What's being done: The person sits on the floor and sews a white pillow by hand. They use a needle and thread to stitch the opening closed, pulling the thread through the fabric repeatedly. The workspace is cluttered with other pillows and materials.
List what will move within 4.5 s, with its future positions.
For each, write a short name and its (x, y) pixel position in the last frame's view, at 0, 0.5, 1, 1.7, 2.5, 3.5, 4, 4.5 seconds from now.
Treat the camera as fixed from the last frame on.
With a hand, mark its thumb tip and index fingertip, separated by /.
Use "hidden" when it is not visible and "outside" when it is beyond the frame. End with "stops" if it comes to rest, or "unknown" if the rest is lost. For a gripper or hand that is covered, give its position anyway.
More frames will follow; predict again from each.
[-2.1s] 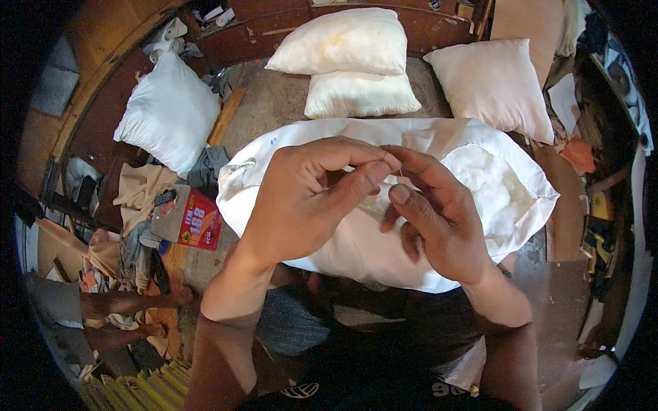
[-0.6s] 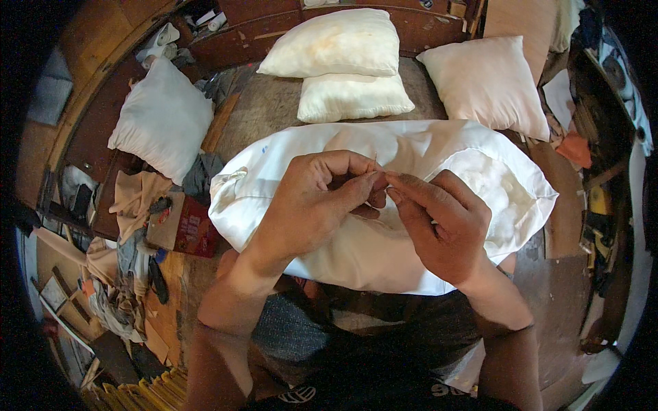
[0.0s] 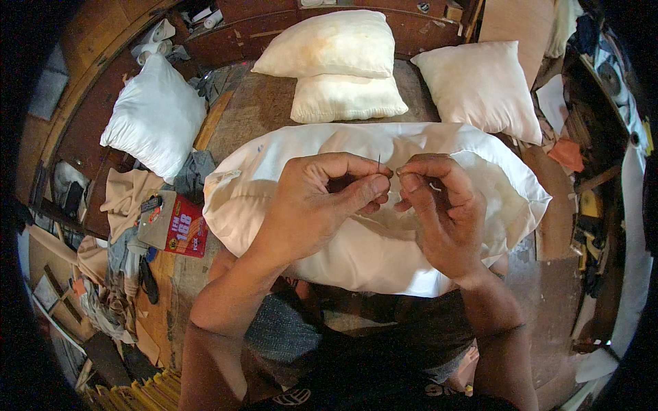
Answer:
curved metal sewing needle: (378, 171) (378, 173) (377, 176) (393, 189) (396, 192) stops
thin white thread: (396, 172) (388, 177) (391, 182) (398, 180) (399, 181) (400, 184) stops
left hand: (380, 180)/(383, 176) (374, 182)/(382, 180) (376, 189)/(379, 182) (385, 196)/(382, 189) (386, 199)/(388, 195) (388, 201)/(390, 196) stops

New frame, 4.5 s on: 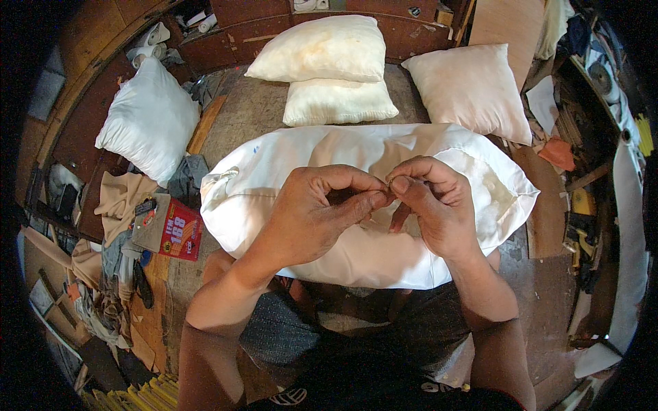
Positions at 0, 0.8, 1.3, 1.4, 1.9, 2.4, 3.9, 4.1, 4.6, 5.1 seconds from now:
curved metal sewing needle: (388, 191) (386, 191) (384, 191) (384, 192) (383, 193) (382, 191) (370, 182) stops
left hand: (382, 199)/(382, 196) (380, 199)/(381, 196) (380, 201)/(381, 196) (379, 201)/(381, 195) (381, 203)/(380, 198) (379, 200)/(380, 196) (366, 192)/(368, 183) stops

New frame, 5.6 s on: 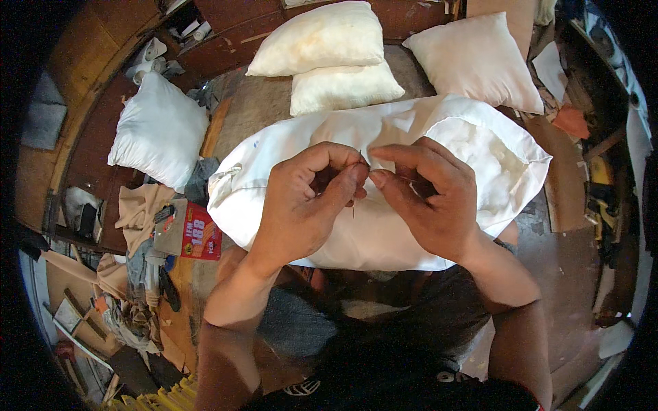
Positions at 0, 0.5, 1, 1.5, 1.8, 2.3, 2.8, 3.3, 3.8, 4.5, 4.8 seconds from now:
curved metal sewing needle: (356, 185) (351, 165) (356, 167) (355, 165) (354, 168) stops
thin white thread: (369, 167) (365, 155) (370, 153) stops
right hand: (387, 177)/(386, 161) (388, 161)/(383, 156) (387, 153)/(370, 157) (385, 151)/(369, 152) (386, 151)/(369, 155) (389, 150)/(371, 152) (386, 149)/(370, 155) (386, 151)/(369, 154) (386, 150)/(372, 157) (390, 147)/(370, 152) (390, 149)/(370, 152)

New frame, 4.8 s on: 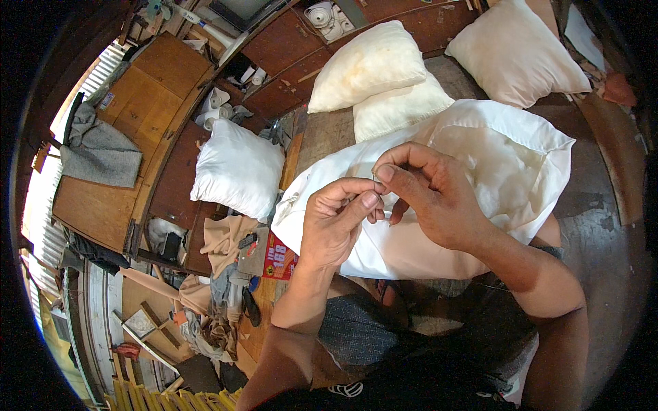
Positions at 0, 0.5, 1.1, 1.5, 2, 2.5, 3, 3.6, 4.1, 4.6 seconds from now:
thin white thread: (375, 175) (376, 175) (376, 176) (374, 176) (374, 174) (371, 180) (371, 189) (377, 179) stops
right hand: (388, 171)/(380, 175) (388, 172)/(380, 176) (386, 172)/(381, 176) (386, 173)/(379, 178) (387, 171)/(377, 177) (386, 183)/(386, 178) (389, 193)/(380, 182) (387, 179)/(384, 177) stops

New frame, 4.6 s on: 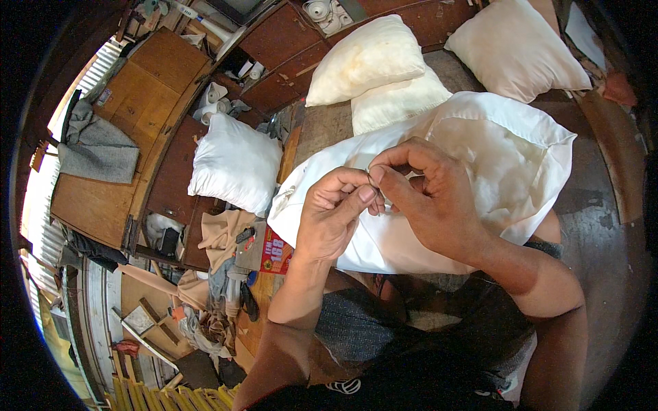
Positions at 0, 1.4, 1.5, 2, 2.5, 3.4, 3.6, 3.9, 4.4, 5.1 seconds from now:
curved metal sewing needle: (373, 187) (375, 190) (375, 190) (375, 189) (375, 190) (384, 184) (387, 181) (393, 180) (398, 180) (398, 178)
thin white thread: (369, 172) (369, 172) (369, 172) (372, 169) (371, 170) (381, 169) (385, 169) (393, 165) (402, 162) (402, 162)
left hand: (368, 191)/(371, 184) (366, 195)/(369, 186) (366, 195)/(370, 186) (367, 194)/(371, 184) (367, 194)/(371, 185) (376, 189)/(381, 180) (379, 188)/(384, 179) (382, 185)/(391, 180) (389, 183)/(400, 177) (389, 183)/(401, 176)
right hand: (381, 174)/(378, 170) (382, 173)/(377, 171) (381, 173)/(376, 171) (384, 170)/(379, 170) (385, 170)/(377, 169) (391, 165)/(385, 166) (394, 164)/(388, 163) (401, 161)/(393, 160) (410, 154)/(403, 155) (413, 156)/(405, 155)

